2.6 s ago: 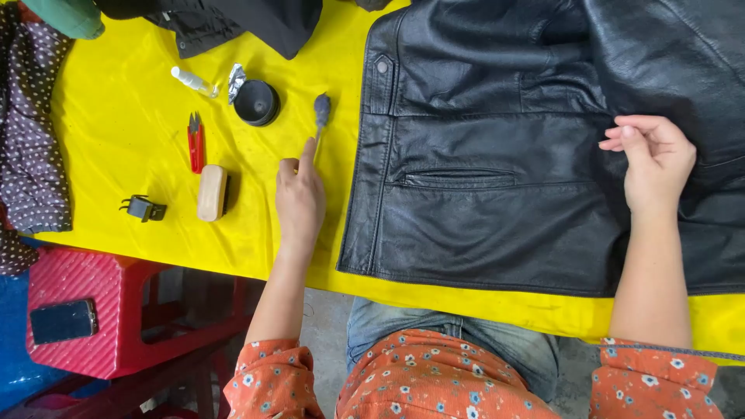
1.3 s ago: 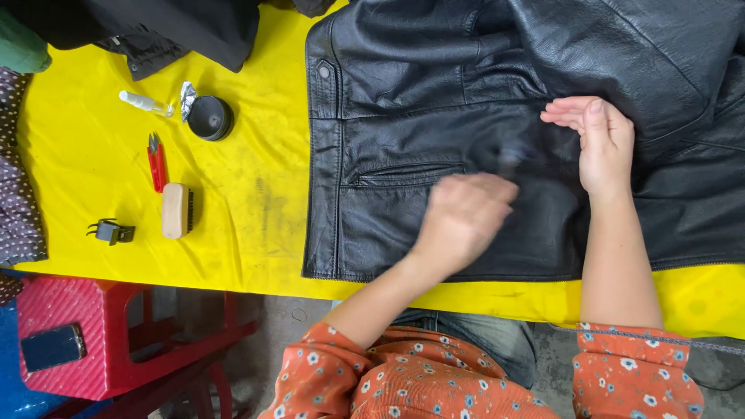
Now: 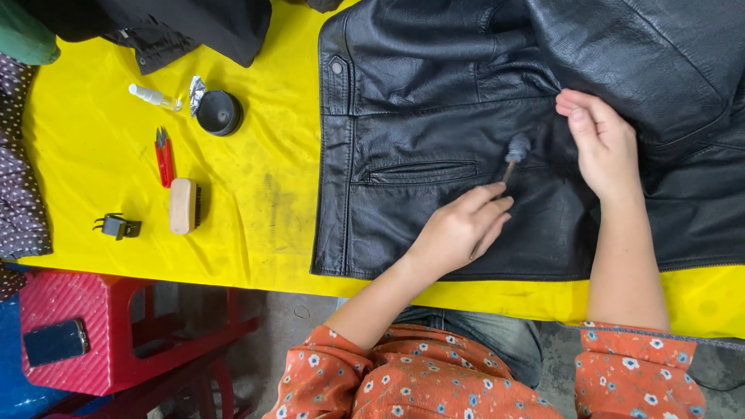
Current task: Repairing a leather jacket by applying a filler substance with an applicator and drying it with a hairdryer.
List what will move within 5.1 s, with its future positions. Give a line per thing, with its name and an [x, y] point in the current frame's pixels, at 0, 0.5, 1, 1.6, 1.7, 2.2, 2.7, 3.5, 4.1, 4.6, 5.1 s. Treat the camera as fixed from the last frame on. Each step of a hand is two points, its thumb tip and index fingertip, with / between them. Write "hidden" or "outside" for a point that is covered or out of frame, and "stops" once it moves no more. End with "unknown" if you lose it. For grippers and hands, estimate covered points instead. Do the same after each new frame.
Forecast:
wooden applicator stick with gray-blue cloth tip: [510, 169] [537, 143] [530, 167] [511, 179] [464, 161] [498, 204] [522, 197] [491, 215] [462, 220] [505, 245] [519, 211]
left hand: [506, 217]/[511, 201] [533, 188]/[535, 171] [530, 216]/[532, 207] [509, 235]/[517, 231] [445, 205]/[456, 196] [461, 252]/[480, 244] [500, 227]/[514, 218] [473, 274]/[480, 261] [432, 258]/[444, 249] [478, 292]/[487, 284] [490, 261]/[500, 249]
right hand: [575, 109]/[562, 97] [596, 103]/[578, 92] [592, 101]/[577, 88] [588, 103]/[576, 90] [588, 103]/[577, 90] [585, 105]/[572, 91] [584, 106]/[571, 92] [592, 106]/[571, 93] [589, 106]/[570, 96] [589, 106]/[570, 95] [610, 108]/[571, 98]

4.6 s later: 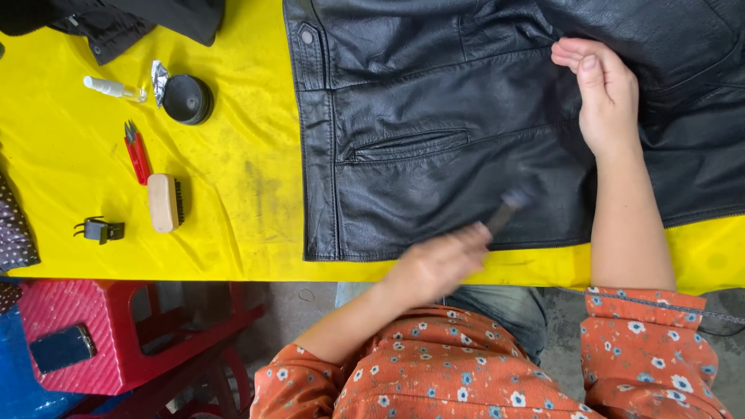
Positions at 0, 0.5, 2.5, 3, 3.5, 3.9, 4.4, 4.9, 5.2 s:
wooden applicator stick with gray-blue cloth tip: [501, 216] [513, 180] [510, 163] [492, 219] [496, 250] [536, 247] [512, 239] [464, 223] [449, 212]
left hand: [474, 268]/[483, 259] [485, 235]/[495, 222] [490, 214]/[501, 203] [463, 265]/[474, 254] [469, 288]/[477, 284] [501, 280]/[515, 275] [478, 277]/[495, 268] [440, 264]/[451, 253] [426, 253]/[439, 243]
right hand: [585, 55]/[563, 45] [609, 55]/[565, 48] unknown

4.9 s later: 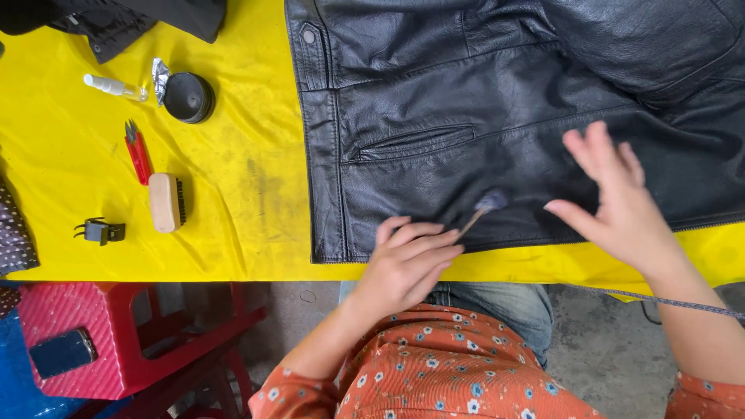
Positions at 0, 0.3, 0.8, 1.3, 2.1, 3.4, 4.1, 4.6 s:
wooden applicator stick with gray-blue cloth tip: [473, 219] [457, 209] [488, 182] [425, 195] [482, 198] [434, 196] [491, 230] [491, 205]
left hand: [449, 261]/[460, 250] [435, 250]/[447, 240] [464, 224]/[476, 217] [409, 236]/[419, 224] [452, 235]/[466, 224] [415, 241]/[425, 229] [459, 268]/[472, 257] [461, 243]/[475, 233]
right hand: [559, 208]/[601, 127] [527, 216]/[572, 128] [526, 218]/[570, 128] [530, 199]/[578, 108] [508, 210]/[545, 108] [504, 203]/[546, 106] [533, 164]/[559, 104] [549, 160]/[574, 100]

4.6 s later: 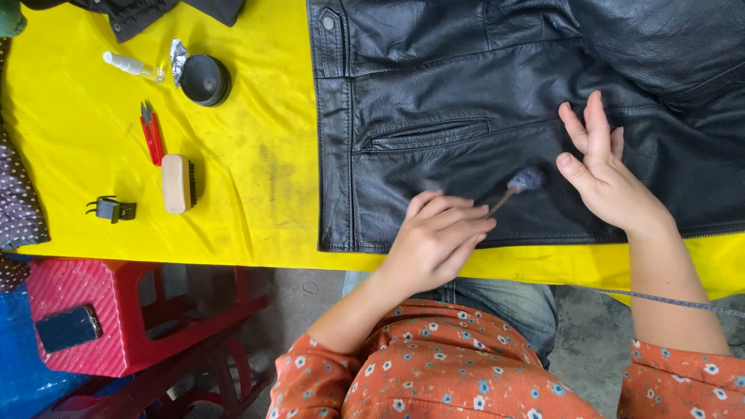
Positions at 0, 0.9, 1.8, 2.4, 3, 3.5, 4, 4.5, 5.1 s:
wooden applicator stick with gray-blue cloth tip: [504, 198] [454, 207] [500, 174] [551, 230] [467, 167] [496, 225] [458, 175] [458, 181] [500, 177]
left hand: [471, 235]/[486, 226] [435, 241]/[448, 234] [477, 216]/[489, 210] [519, 266]/[534, 258] [443, 206]/[455, 199] [466, 271]/[479, 265] [431, 218]/[439, 210] [430, 227]/[441, 219] [474, 224]/[483, 218]
right hand: [564, 157]/[594, 97] [616, 153]/[618, 107] [631, 160]/[626, 117] [712, 156]/[669, 108] [590, 146]/[589, 123] [507, 141]/[520, 130] [510, 127]/[524, 126] stops

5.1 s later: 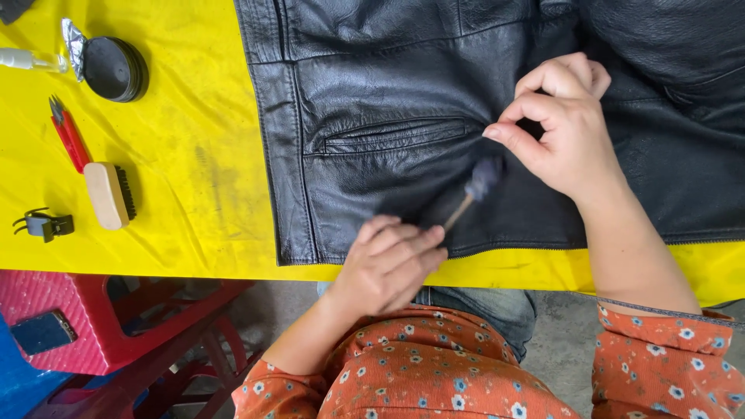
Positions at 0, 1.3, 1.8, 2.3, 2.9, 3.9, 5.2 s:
wooden applicator stick with gray-blue cloth tip: [464, 204] [400, 200] [444, 223] [461, 252] [461, 253] [456, 217] [404, 198]
left hand: [432, 262]/[444, 254] [358, 236]/[373, 230] [425, 292]/[436, 278] [433, 314]/[448, 306] [432, 314]/[447, 306] [433, 292]/[448, 276] [355, 235]/[374, 232]
right hand: [482, 129]/[504, 126] [487, 167]/[490, 145] [483, 164]/[491, 161] [481, 176]/[503, 172] [482, 177]/[503, 172] [477, 161]/[492, 132] [474, 170]/[488, 170]

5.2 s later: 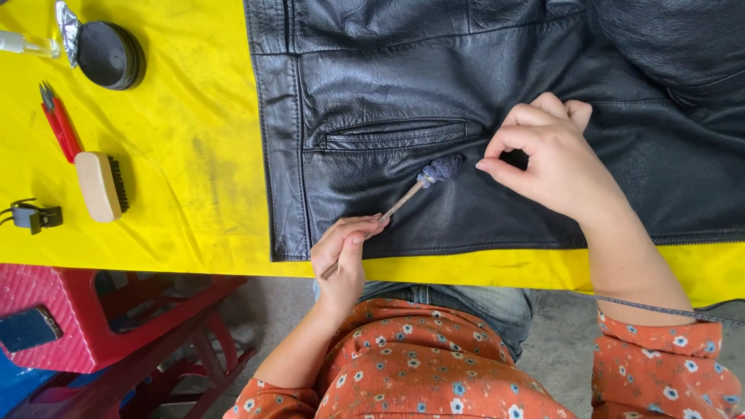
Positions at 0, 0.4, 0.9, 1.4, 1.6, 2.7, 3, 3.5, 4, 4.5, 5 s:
wooden applicator stick with gray-blue cloth tip: [409, 194] [409, 195] [409, 194] [410, 194] [410, 196] [459, 286] [347, 184] [384, 155] [454, 142] [502, 130] [292, 130]
left hand: [359, 231]/[377, 228] [360, 233]/[378, 230] [361, 235]/[378, 229] [361, 234]/[378, 230] [360, 235]/[379, 231] [415, 331]/[428, 308] [350, 270]/[357, 242] [386, 228]/[385, 215] [461, 204]/[457, 196] [508, 191]/[501, 190] [294, 180]/[301, 181]
right hand: [478, 167]/[493, 169] [487, 171]/[499, 167] [484, 168]/[498, 169] [483, 170]/[501, 171] [476, 158]/[495, 161] [497, 123]/[504, 119] [543, 86]/[541, 75] [485, 160]/[524, 62] [607, 98]/[645, 29] [706, 101]/[671, 8] [704, 89]/[677, 0]

